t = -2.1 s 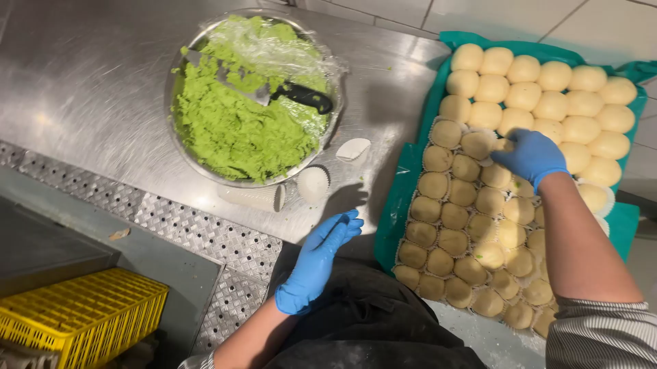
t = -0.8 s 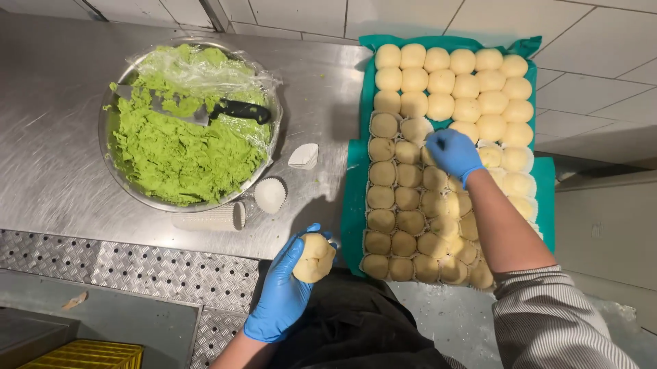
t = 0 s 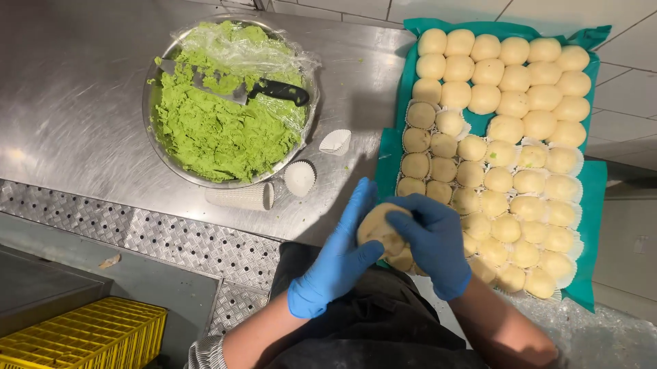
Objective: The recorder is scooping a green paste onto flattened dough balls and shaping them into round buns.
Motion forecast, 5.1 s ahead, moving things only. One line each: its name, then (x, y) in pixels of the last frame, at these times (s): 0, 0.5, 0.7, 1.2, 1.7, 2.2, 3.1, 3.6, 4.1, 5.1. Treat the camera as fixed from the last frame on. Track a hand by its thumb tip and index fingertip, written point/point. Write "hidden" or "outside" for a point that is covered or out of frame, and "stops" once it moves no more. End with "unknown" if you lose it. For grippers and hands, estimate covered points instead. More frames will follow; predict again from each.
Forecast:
pale dough ball: (384, 230) (392, 223) (389, 230) (387, 240) (386, 243) (382, 250) (377, 256) (291, 247) (186, 207) (181, 218)
black-handled kitchen knife: (239, 90) (239, 90) (239, 90) (239, 90) (239, 90) (239, 90) (239, 90) (239, 90) (239, 90) (232, 138)
left hand: (382, 244)/(370, 188) (377, 240)/(374, 204) (369, 234)/(369, 221) (366, 236)/(366, 223) (368, 240)/(369, 229) (376, 251)/(378, 239) (363, 255)/(362, 246) (270, 256)/(267, 236) (158, 195)/(198, 187) (155, 207)/(184, 201)
right hand: (391, 220)/(391, 203) (395, 219)/(394, 213) (398, 224)/(399, 202) (395, 237)/(392, 211) (391, 244)/(388, 219) (384, 257)/(388, 235) (378, 263)/(381, 249) (303, 252)/(309, 241) (264, 118)/(278, 84) (285, 145)/(299, 129)

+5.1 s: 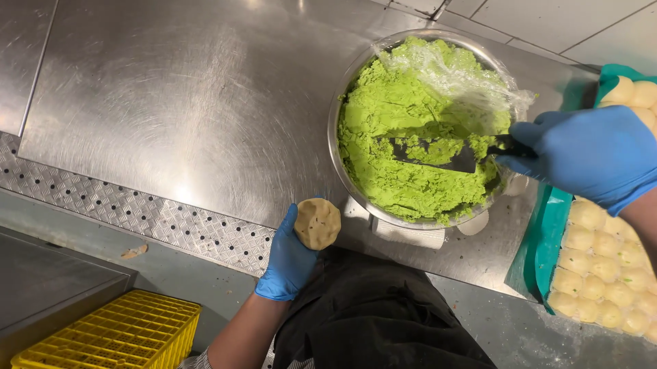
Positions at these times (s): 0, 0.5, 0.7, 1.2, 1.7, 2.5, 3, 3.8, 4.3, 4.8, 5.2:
pale dough ball: (317, 223) (308, 224) (311, 225) (311, 234) (307, 230) (371, 210) (372, 210) (324, 214) (331, 211) (344, 210) (373, 216)
black-handled kitchen knife: (467, 152) (496, 117) (453, 127) (448, 125) stops
lump of green paste: hidden hidden hidden hidden (410, 157) (410, 198) (374, 206) (327, 214) (334, 211) (348, 210) (374, 216)
small pinch of green paste: hidden hidden hidden hidden hidden hidden hidden hidden (405, 172) (418, 176) (379, 220)
left hand: (290, 210)/(314, 203) (280, 210)/(304, 203) (284, 212)/(308, 205) (285, 219)/(308, 212) (281, 218)/(305, 209) (351, 198)/(373, 186) (391, 213)/(385, 184) (320, 210)/(327, 197) (328, 211)/(331, 195) (317, 194)/(344, 187) (354, 194)/(380, 190)
right hand: (502, 161)/(522, 144) (543, 156)/(563, 140) (485, 155)/(496, 136) (352, 150)/(365, 135) (416, 163)/(415, 149) (411, 214)/(403, 191) (381, 223)/(377, 192) (403, 184)/(407, 167) (404, 174)/(404, 163) (415, 185)/(418, 165) (388, 224)/(384, 207)

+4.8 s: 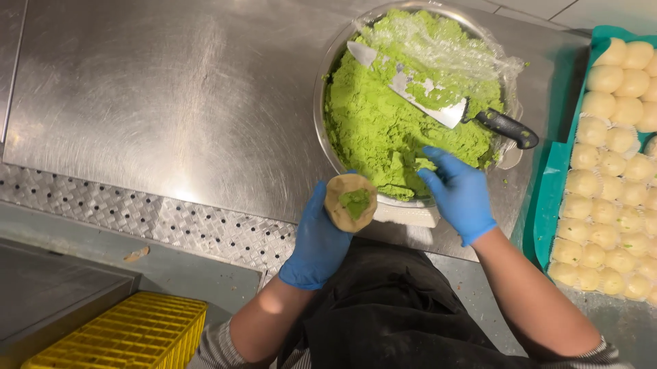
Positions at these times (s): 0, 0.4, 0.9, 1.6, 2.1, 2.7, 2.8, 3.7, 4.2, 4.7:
pale dough ball: (350, 203) (378, 207) (382, 199) (404, 210) (410, 226) (411, 238) (419, 250) (481, 303) (587, 283) outside
lump of green paste: (354, 203) (380, 207) (384, 198) (401, 207) (409, 220) (408, 233) (416, 243) (481, 308) (592, 281) outside
small pinch of green paste: (425, 165) (384, 211) hidden hidden hidden hidden hidden hidden hidden hidden
left hand: (322, 188)/(349, 180) (359, 187)/(385, 181) (363, 183)/(386, 171) (377, 188)/(406, 175) (412, 232)/(424, 201) (414, 235)/(419, 211) (428, 257)/(442, 229) (503, 300)/(502, 252) (629, 289)/(617, 259) outside
right hand: (423, 174)/(425, 154) (394, 215)/(389, 198) (424, 187)/(434, 181) (456, 221)/(449, 208) (447, 243)/(445, 229) (443, 260)/(444, 241) (439, 256)/(440, 215) (507, 300)/(507, 288) (598, 282)/(595, 270) outside

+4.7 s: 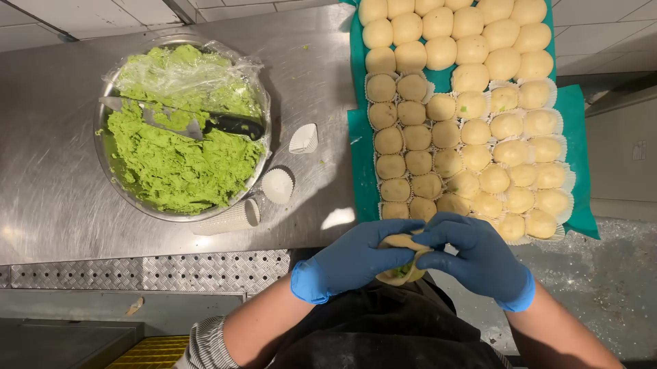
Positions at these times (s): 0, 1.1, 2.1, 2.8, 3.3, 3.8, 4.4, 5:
pale dough ball: (401, 259) (416, 245) (410, 243) (413, 238) (419, 252) (409, 274) (411, 275) (409, 263)
lump of green paste: (400, 269) (415, 245) hidden hidden hidden hidden hidden hidden
left hand: (410, 257)/(430, 236) (416, 237)/(439, 220) (411, 238)/(430, 215) (414, 239)/(434, 215) (418, 234)/(436, 218) (407, 199)/(445, 224) (395, 196)/(467, 221) (375, 215)/(431, 186)
right hand: (419, 266)/(419, 243) (438, 244)/(443, 239) (427, 254)/(432, 241) (424, 251)/(429, 238) (426, 268)/(437, 258) (411, 304)/(419, 266) (411, 284)/(431, 271) (409, 270)/(425, 262)

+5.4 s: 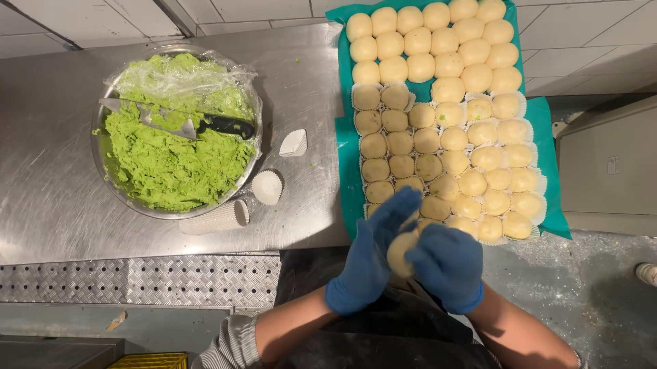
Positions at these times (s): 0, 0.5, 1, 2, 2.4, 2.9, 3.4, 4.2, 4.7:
pale dough ball: (404, 254) (405, 262) (407, 258) (418, 288) (412, 263) (410, 269) (392, 258) (381, 263) (374, 267)
left hand: (366, 218)/(415, 200) (376, 218)/(437, 214) (398, 235)/(423, 224) (435, 305)/(444, 238) (451, 297)/(422, 200) (412, 239)/(437, 226) (368, 228)/(398, 207) (312, 234)/(405, 203) (297, 209)/(399, 188)
right hand: (407, 254)/(420, 251) (408, 269)/(416, 262) (400, 273)/(415, 264) (456, 241)/(407, 237) (438, 232)/(397, 232) (402, 267)/(389, 244) (406, 312)/(429, 240) (349, 311)/(346, 295) (355, 328)/(357, 255)

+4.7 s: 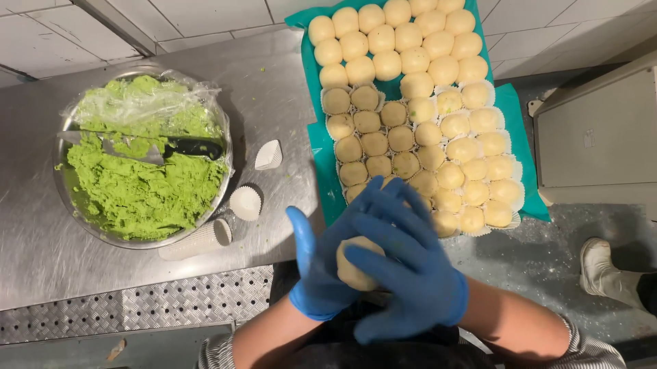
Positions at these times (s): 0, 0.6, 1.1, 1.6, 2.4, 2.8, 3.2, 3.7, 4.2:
pale dough ball: (359, 263) (435, 254) (431, 246) (435, 246) hidden hidden hidden (426, 201) (399, 225)
creased white paper liner: (268, 155) (288, 153) (384, 192) (285, 172) hidden hidden (299, 201) stops
white fluted paper liner: hidden hidden hidden hidden (381, 216) (365, 221) (415, 215) (400, 215) (406, 239)
left hand: (277, 212)/(380, 182) (326, 160)/(301, 145) (378, 217)/(385, 214) (308, 178)/(291, 184) unknown
right hand: (345, 327)/(340, 253) (440, 241)/(417, 234) (431, 226)/(417, 219) (433, 221)/(418, 219) (403, 237)/(402, 245) (407, 245)/(413, 251) (461, 228)/(462, 226) (435, 213)/(433, 181) (396, 253)/(406, 214)

